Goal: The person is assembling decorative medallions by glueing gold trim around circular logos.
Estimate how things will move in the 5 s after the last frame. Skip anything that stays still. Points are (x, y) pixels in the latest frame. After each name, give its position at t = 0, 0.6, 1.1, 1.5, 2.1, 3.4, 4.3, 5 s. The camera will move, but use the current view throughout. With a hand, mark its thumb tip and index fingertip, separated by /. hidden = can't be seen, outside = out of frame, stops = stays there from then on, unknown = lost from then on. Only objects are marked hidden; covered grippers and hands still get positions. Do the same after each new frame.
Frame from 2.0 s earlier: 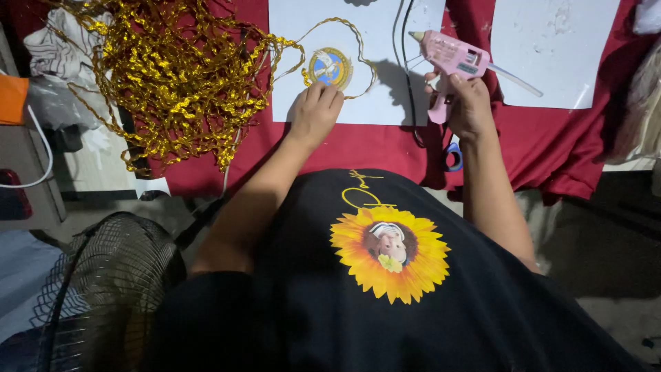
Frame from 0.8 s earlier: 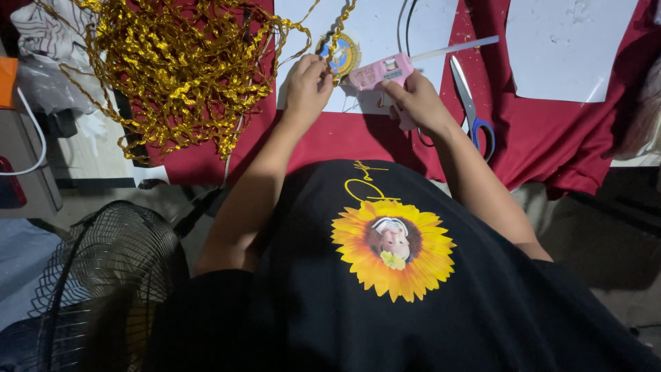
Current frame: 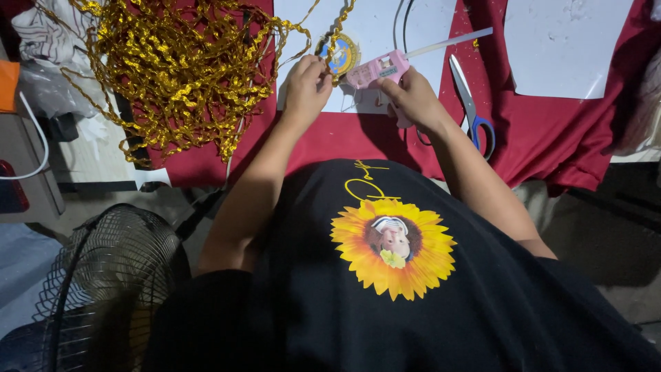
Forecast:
pink hot glue gun: (381, 70) (384, 71) (390, 71) (393, 69) (401, 65) (401, 58) (568, 39) (564, 40)
right hand: (381, 81)/(384, 80) (385, 82)/(385, 81) (391, 81)/(387, 85) (395, 80)/(399, 86) (401, 74)/(403, 81) (401, 68)/(407, 68) (549, 47)/(562, 48) (433, 108)/(439, 98)

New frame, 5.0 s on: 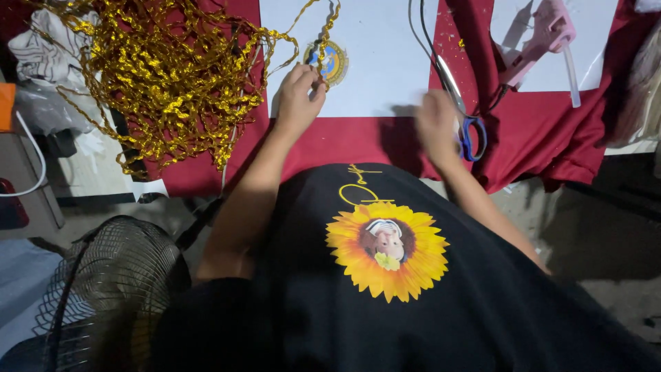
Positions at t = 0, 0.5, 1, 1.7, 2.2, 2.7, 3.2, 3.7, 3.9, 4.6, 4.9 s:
gold wavy trim strand: (324, 36) (328, 36) (338, 53) (336, 52) (336, 51) (337, 52) (345, 57) (349, 57) (349, 53) (349, 51) (350, 43)
left hand: (323, 84)/(316, 82) (321, 90)/(319, 80) (319, 102)/(323, 90) (321, 102)/(327, 89) (325, 103)/(332, 87) (330, 101)/(338, 80) (332, 99)/(339, 77) (334, 97)/(341, 71) stops
right hand: (423, 106)/(428, 96) (333, 72)/(336, 76) (351, 91)/(357, 87) (359, 79)/(360, 70) (356, 70)/(356, 64) (355, 67)/(351, 60) (357, 58)/(355, 56) (355, 57)/(353, 52) (354, 56)/(355, 52) (354, 55)/(354, 48) (353, 54)/(360, 50)

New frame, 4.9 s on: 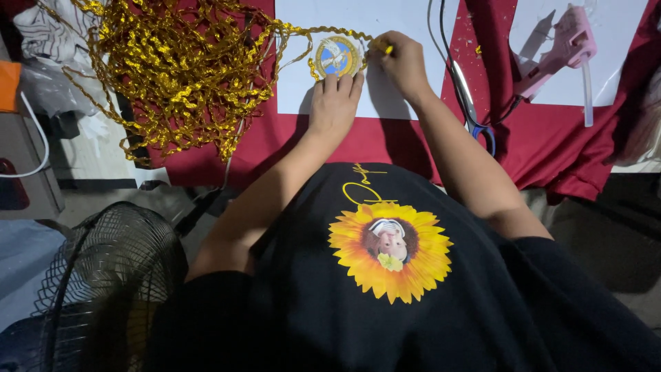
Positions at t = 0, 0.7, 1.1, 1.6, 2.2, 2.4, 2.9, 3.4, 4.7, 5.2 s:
round blue and gold logo medallion: (337, 58) (335, 63) (335, 66) (335, 66) (335, 65) (336, 65) (337, 67) (337, 68) (335, 87) (331, 72)
gold wavy trim strand: (369, 42) (370, 51) (370, 54) (370, 55) (371, 54) (371, 55) (371, 55) (373, 55) (369, 58) (354, 59)
left hand: (350, 96)/(358, 72) (336, 112)/(349, 86) (340, 113)/(337, 110) (341, 118)/(341, 112) (338, 115)/(338, 109) (338, 115)/(339, 107) (345, 108)/(336, 95) (338, 108)/(335, 104) (325, 114)/(357, 59) (353, 111)/(348, 90)
right hand: (370, 53)/(377, 50) (371, 93)/(361, 71) (368, 99)/(367, 87) (366, 110)/(359, 98) (361, 116)/(357, 107) (363, 116)/(356, 103) (373, 108)/(364, 84) (387, 75)/(390, 66) (385, 69)/(387, 63) (366, 79)/(368, 65)

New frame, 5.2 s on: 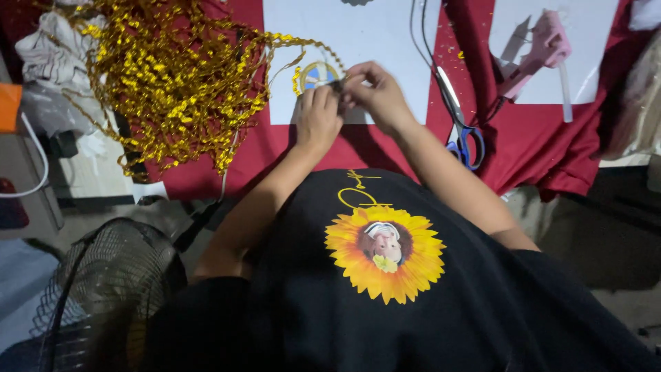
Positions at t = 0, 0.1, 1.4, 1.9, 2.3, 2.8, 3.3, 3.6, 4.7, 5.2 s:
pink hot glue gun: (545, 48) (545, 48) (536, 33) (582, 42) (388, 79) (350, 78) (348, 76) (349, 75) (356, 72) (360, 69)
round blue and gold logo medallion: (319, 81) (316, 81) (320, 94) (304, 72) (296, 64) stops
gold wavy trim strand: (340, 67) (335, 63) (352, 86) (326, 65) (312, 57) stops
left hand: (342, 117)/(336, 97) (337, 114)/(333, 104) (354, 119)/(354, 112) (322, 101)/(322, 94) (298, 89)/(297, 76) (299, 87)/(302, 75) stops
right hand: (352, 85)/(353, 72) (348, 93)/(346, 81) (524, 33)/(533, 27) (575, 55)/(569, 37) (392, 92)/(391, 83) (354, 91)/(357, 80) (351, 86)/(359, 81) (351, 86)/(360, 82) (358, 82)/(367, 79) (363, 79)/(370, 77)

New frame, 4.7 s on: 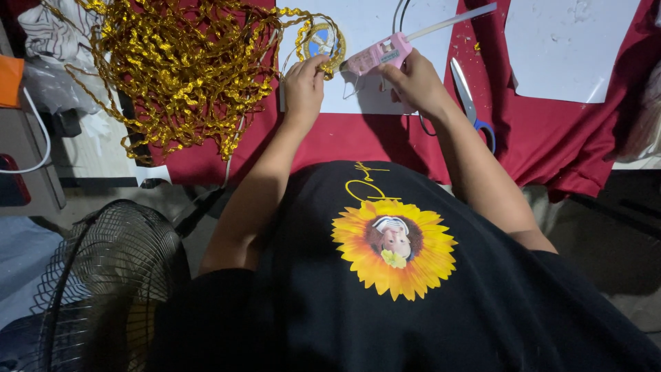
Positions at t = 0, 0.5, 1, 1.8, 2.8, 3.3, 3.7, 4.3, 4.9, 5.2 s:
pink hot glue gun: (382, 55) (386, 52) (389, 49) (393, 39) (403, 32) (630, 50) (595, 48) (586, 45) stops
right hand: (382, 67)/(390, 65) (387, 64)/(394, 62) (390, 60)/(395, 57) (395, 49)/(401, 48) (402, 44)/(404, 36) (605, 58)/(600, 52) (568, 59)/(598, 63) (368, 101)/(357, 71) (355, 94)/(343, 76) (371, 109)/(386, 113)

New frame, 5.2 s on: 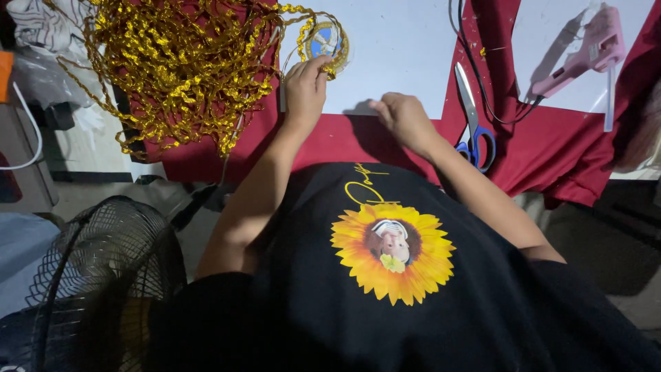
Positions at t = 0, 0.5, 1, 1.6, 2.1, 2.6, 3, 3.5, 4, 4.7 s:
right hand: (370, 106)/(385, 110) (428, 69)/(439, 75) (585, 59)/(598, 26) (389, 68)/(378, 35) (389, 140)/(379, 125) (527, 63)/(533, 57) (356, 69)/(366, 60) (380, 64)/(368, 36) (437, 93)/(432, 77) (496, 62)/(504, 57)

